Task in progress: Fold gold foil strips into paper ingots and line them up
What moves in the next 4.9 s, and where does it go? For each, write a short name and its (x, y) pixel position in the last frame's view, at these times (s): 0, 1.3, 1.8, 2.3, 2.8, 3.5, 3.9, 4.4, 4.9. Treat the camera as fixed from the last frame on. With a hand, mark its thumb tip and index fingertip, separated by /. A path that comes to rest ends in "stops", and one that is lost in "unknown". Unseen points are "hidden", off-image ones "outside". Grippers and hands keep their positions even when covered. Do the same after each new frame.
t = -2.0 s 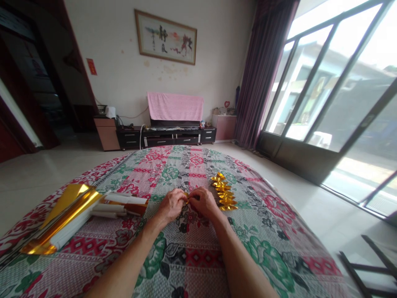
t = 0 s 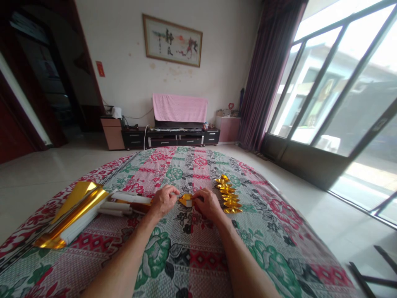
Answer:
left hand: (174, 195)/(179, 195) (176, 197)/(183, 191) (175, 195)/(182, 194) (177, 199)/(182, 200) (180, 200)/(182, 201) stops
right hand: (196, 199)/(193, 199) (187, 200)/(186, 198) (188, 201)/(185, 202) (188, 201)/(186, 202) (192, 204)/(184, 205) stops

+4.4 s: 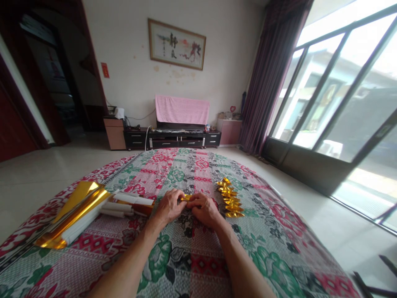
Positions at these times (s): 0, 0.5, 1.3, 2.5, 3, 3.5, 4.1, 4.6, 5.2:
right hand: (195, 208)/(185, 208) (195, 207)/(185, 207) (195, 207)/(185, 207) (195, 207)/(185, 205) (194, 206)/(186, 206) (194, 207)/(185, 206) (190, 203)/(187, 203) (187, 202)/(183, 202) (187, 199)/(184, 202)

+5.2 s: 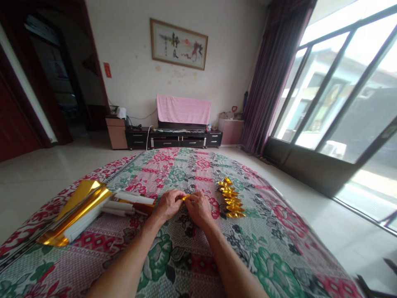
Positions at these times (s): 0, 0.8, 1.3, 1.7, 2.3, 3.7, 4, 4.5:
right hand: (188, 198)/(185, 202) (189, 199)/(186, 200) (189, 199)/(186, 201) (190, 201)/(189, 199) (191, 202)/(186, 202) (199, 206)/(192, 204) (199, 204)/(192, 201) (198, 200)/(193, 199)

